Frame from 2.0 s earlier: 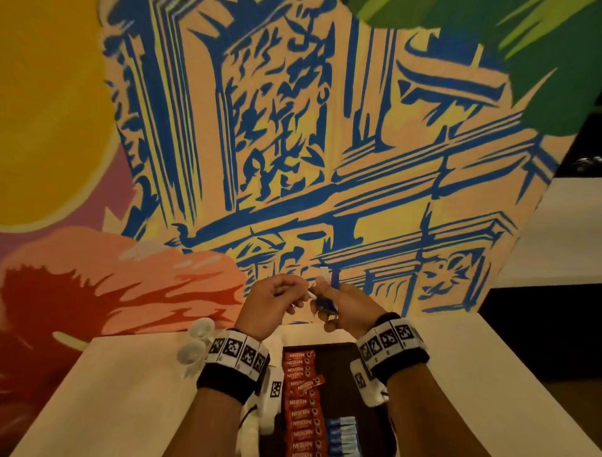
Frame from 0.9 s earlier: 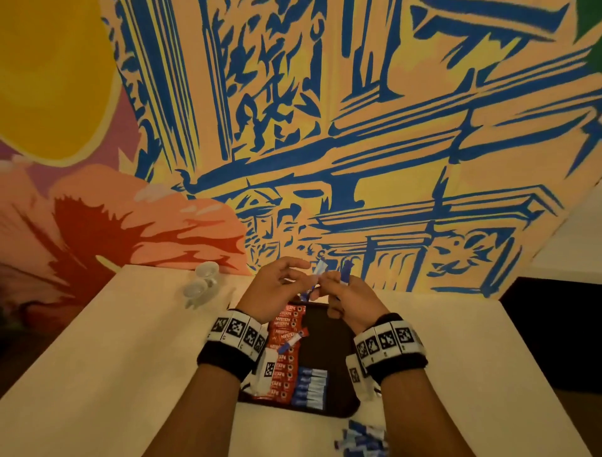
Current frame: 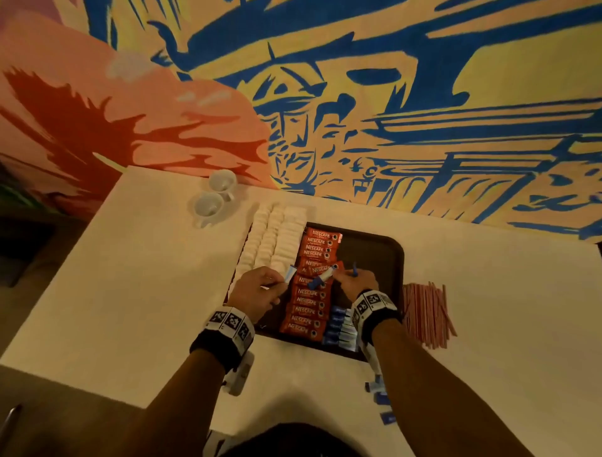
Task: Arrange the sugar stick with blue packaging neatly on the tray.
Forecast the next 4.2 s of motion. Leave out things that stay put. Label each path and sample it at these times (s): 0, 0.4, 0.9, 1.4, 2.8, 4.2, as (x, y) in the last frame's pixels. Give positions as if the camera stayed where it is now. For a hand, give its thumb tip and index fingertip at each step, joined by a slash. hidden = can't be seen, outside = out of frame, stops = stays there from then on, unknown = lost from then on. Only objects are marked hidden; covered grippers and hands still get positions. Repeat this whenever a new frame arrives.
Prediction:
blue sugar stick: (322, 278) (319, 280) (323, 260) (352, 286) (349, 304) (349, 304)
blue sugar stick: (288, 276) (292, 263) (296, 275) (342, 266) (355, 298) (349, 297)
blue sugar stick: (355, 269) (350, 268) (373, 259) (401, 281) (379, 298) (368, 278)
left hand: (284, 286)/(281, 283) (286, 276)/(284, 273) (299, 262)/(302, 275) (339, 272)/(338, 272) (340, 288)/(349, 288) (353, 270)/(357, 268)
right hand: (333, 270)/(336, 277) (328, 268)/(333, 277) (343, 263)/(342, 263) (366, 286)/(368, 286) (364, 303)/(368, 303) (375, 281)/(374, 271)

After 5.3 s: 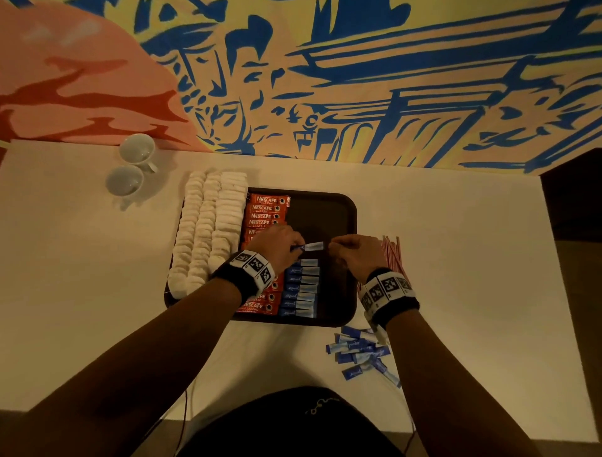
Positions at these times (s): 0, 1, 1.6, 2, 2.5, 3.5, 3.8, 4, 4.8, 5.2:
blue sugar stick: (309, 247) (315, 270) (305, 257) stops
bunch of blue sugar sticks: (361, 353) (361, 353) (374, 357) (374, 355) (375, 351) (326, 304) (353, 285) (333, 245) (242, 186) (222, 174)
left hand: (304, 245)/(304, 240) (323, 271)/(326, 263) (367, 377)/(365, 327) (360, 363)/(364, 336) (345, 355)/(349, 335) (333, 315)/(330, 318) (345, 288)/(338, 289) (323, 245)/(314, 252) (216, 241)/(243, 161) (227, 194)/(233, 135)
right hand: (332, 244)/(332, 239) (382, 288)/(378, 273) (377, 381)/(384, 323) (383, 361)/(380, 337) (398, 350)/(399, 351) (366, 334)/(369, 332) (354, 282)/(349, 289) (333, 242)/(336, 260) (224, 162)/(196, 175) (219, 133)/(193, 179)

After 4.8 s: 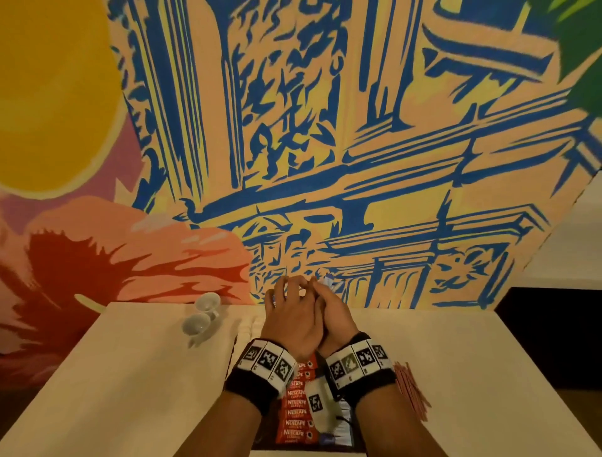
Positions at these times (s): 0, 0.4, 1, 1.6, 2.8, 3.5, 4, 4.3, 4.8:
bunch of blue sugar sticks: (325, 284) (319, 277) (323, 277) (334, 285) (388, 329) (401, 330) (404, 332) (397, 320) (362, 318)
blue sugar stick: hidden hidden hidden (299, 289) (341, 343) (335, 376) (336, 378) (331, 376) (331, 376)
left hand: (319, 301)/(318, 279) (318, 287)/(316, 267) (299, 282)/(299, 280) (275, 290)/(281, 289) (337, 340)/(339, 335) (329, 368)/(330, 364) (331, 366)/(332, 362) (353, 339)/(353, 335) (337, 349)/(329, 342)
right hand: (310, 280)/(291, 290) (312, 266)/(300, 285) (318, 251)/(306, 271) (324, 261)/(318, 288) (365, 322)/(364, 344) (393, 322)/(388, 337) (397, 322)/(391, 338) (396, 308)/(383, 321) (366, 302)/(347, 316)

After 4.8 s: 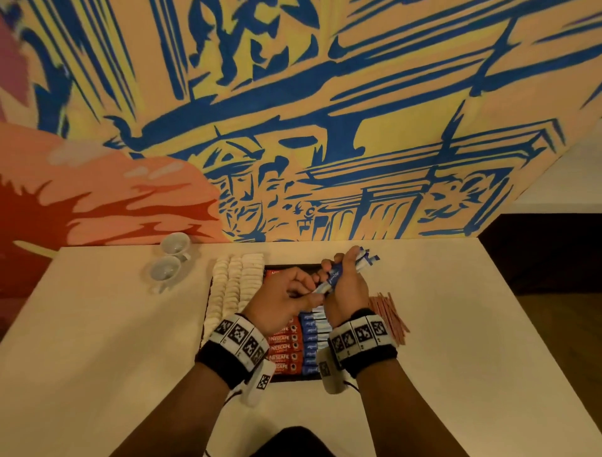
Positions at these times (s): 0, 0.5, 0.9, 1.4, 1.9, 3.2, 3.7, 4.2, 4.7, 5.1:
bunch of blue sugar sticks: (350, 266) (311, 262) (276, 285) (319, 271) (352, 264) (370, 268) (325, 213) (284, 215) (298, 193) (292, 201)
blue sugar stick: (325, 285) (272, 257) (262, 285) (278, 275) (310, 277) (313, 303) stops
blue sugar stick: hidden hidden hidden hidden hidden hidden hidden (277, 202) (246, 175) (263, 211)
left hand: (321, 300)/(311, 291) (262, 289)/(257, 283) (240, 294)/(246, 279) (257, 283)/(258, 269) (314, 275)/(317, 266) (314, 283)/(315, 279) (300, 205)/(306, 206) (268, 200)/(265, 195) (229, 199)/(230, 200) (244, 199)/(247, 188)
right hand: (354, 246)/(332, 262) (286, 256)/(285, 279) (250, 298)/(265, 308) (292, 284)/(302, 291) (331, 268)/(341, 285) (356, 264)/(360, 283) (308, 214)/(319, 226) (256, 217)/(264, 227) (265, 183)/(259, 210) (257, 215)/(280, 227)

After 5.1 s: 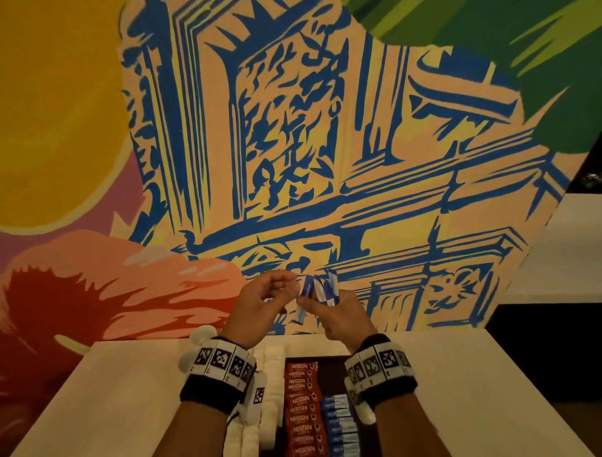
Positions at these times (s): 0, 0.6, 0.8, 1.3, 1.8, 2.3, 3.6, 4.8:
bunch of blue sugar sticks: (325, 287) (368, 303) (375, 312) (389, 339) (394, 346) (386, 346) (374, 344) (382, 353)
blue sugar stick: (304, 296) (333, 311) (340, 325) (335, 359) (336, 391) stops
left hand: (295, 285)/(296, 278) (323, 308)/(326, 296) (345, 328)/(349, 316) (333, 355)/(333, 353) (336, 381)/(333, 377) (336, 370)/(335, 365) (330, 323)/(329, 325) (337, 354)/(336, 353)
right hand: (300, 298)/(317, 307) (345, 309)/(350, 325) (355, 320)/(359, 334) (373, 341)/(388, 353) (379, 349)/(393, 358) (370, 349)/(383, 361) (355, 342)/(357, 358) (366, 352)/(371, 366)

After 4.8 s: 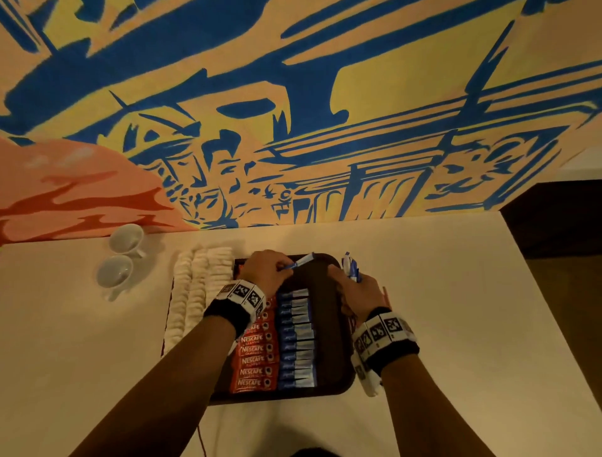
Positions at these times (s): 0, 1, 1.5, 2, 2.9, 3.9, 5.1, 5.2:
bunch of blue sugar sticks: (351, 268) (350, 266) (323, 262) (287, 281) (239, 321) (327, 302) (331, 270) (330, 272)
blue sugar stick: hidden hidden hidden (238, 278) (192, 344) (267, 288) (296, 275) (298, 276)
left hand: (291, 267)/(292, 263) (288, 261)/(289, 264) (304, 246)/(306, 246) (231, 272)/(241, 263) (174, 357)/(181, 325) (249, 299)/(253, 289) (282, 274)/(286, 267) (285, 276)/(290, 270)
right hand: (329, 267)/(335, 282) (332, 266)/(340, 279) (305, 267)/(309, 269) (256, 285)/(267, 298) (193, 334)/(210, 333) (324, 298)/(316, 304) (315, 279)/(317, 276) (313, 281)/(316, 278)

